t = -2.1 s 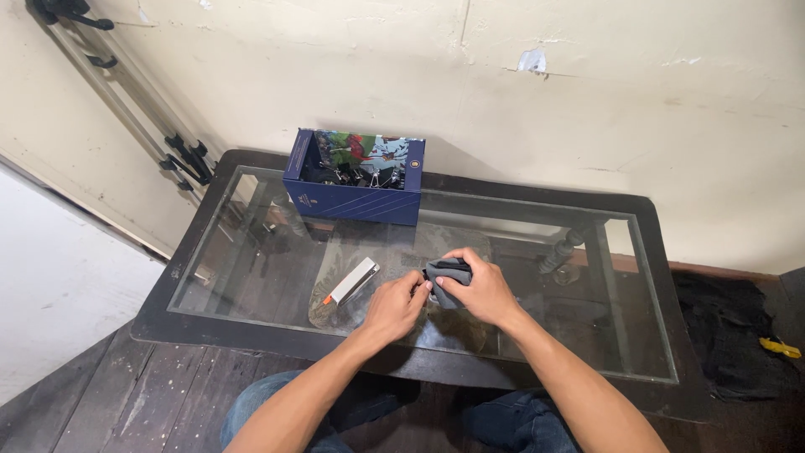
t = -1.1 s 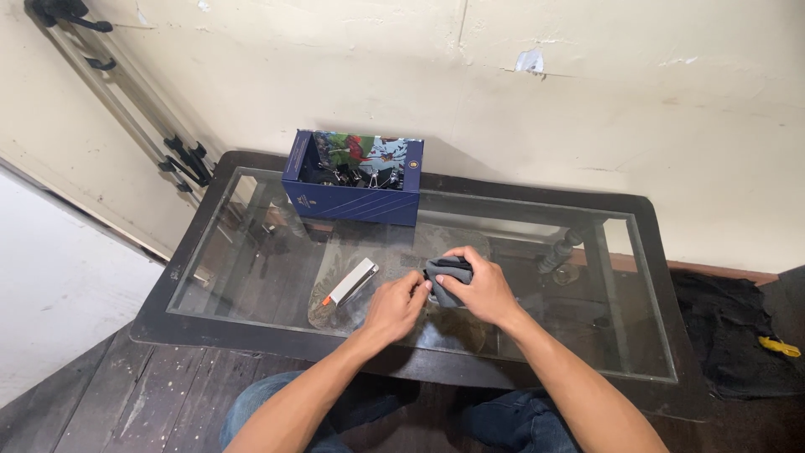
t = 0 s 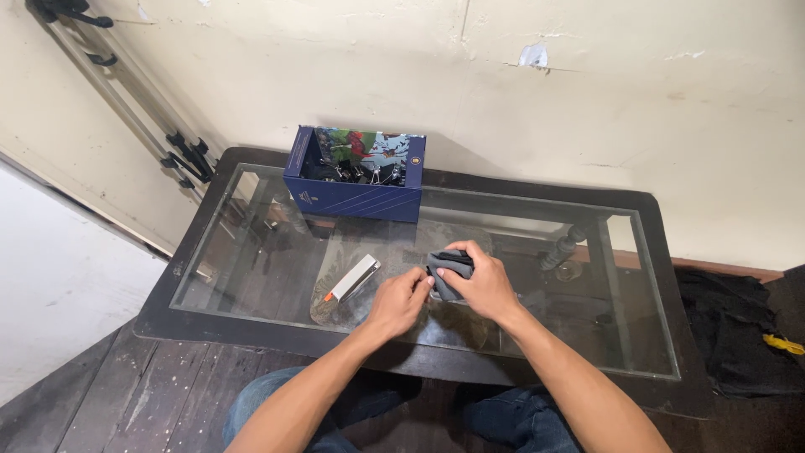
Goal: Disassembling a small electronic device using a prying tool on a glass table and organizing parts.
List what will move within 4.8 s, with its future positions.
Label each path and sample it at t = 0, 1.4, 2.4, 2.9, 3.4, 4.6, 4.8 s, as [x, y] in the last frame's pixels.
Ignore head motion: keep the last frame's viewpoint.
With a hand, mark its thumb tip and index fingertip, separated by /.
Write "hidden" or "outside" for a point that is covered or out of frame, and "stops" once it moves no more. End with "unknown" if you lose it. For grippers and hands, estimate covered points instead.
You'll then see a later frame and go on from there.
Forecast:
left hand: [431, 280]/[426, 290] [423, 273]/[421, 285] [433, 286]/[427, 295] [432, 286]/[428, 294] [429, 281]/[424, 290] [423, 276]/[420, 273] [421, 270]/[418, 265]

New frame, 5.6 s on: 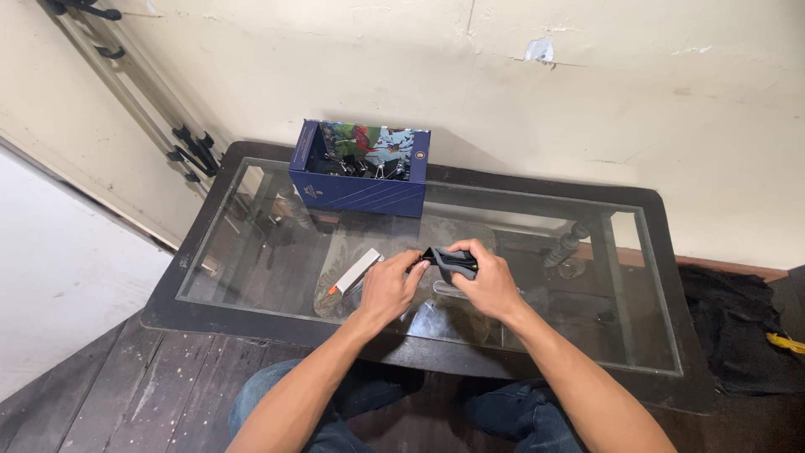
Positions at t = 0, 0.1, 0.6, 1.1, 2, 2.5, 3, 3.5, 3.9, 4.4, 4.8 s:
left hand: [425, 264]/[425, 257] [426, 266]/[425, 260] [425, 269]/[426, 263] [426, 271]/[427, 268] [426, 266]/[428, 260] [426, 273]/[429, 266] [428, 275]/[429, 270] stops

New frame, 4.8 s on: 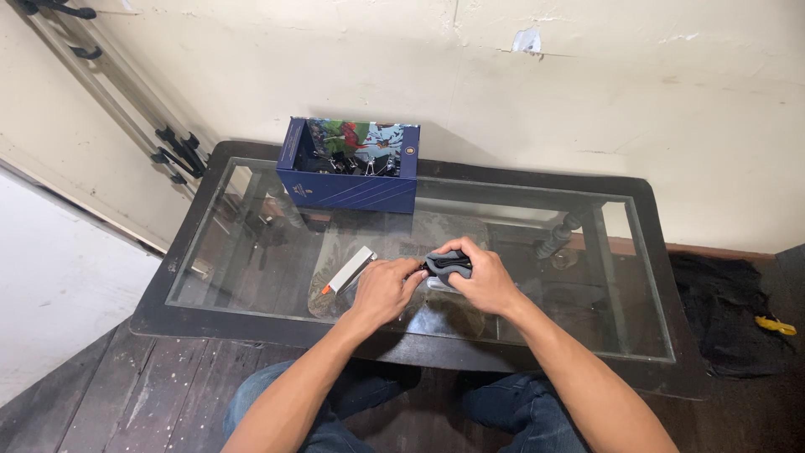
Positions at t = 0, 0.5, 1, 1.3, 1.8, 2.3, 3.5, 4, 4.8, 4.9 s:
left hand: [422, 274]/[422, 270] [423, 274]/[423, 270] [424, 275]/[419, 275] [423, 272]/[422, 266] [425, 274]/[425, 269] [423, 271]/[425, 263] [417, 259]/[417, 252] stops

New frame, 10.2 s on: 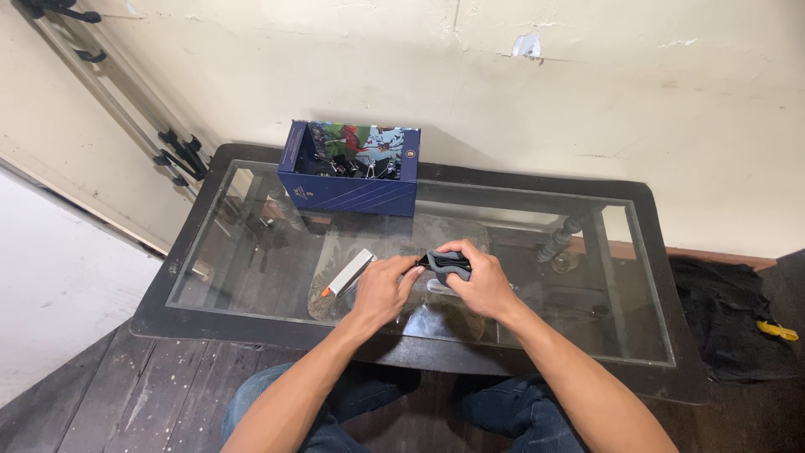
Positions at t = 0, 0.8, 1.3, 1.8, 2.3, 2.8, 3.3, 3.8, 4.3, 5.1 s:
folded gray and black cloth: [449, 264] [449, 265] [447, 266] [448, 265] [447, 265] [447, 265] [443, 264] [462, 253] [440, 266] [446, 264]
right hand: [451, 276]/[440, 250] [452, 275]/[440, 250] [451, 278]/[438, 253] [451, 278]/[438, 253] [451, 276]/[438, 252] [452, 276]/[439, 251] [445, 276]/[434, 251] [459, 265]/[453, 237] [441, 277]/[436, 254] [450, 277]/[442, 254]

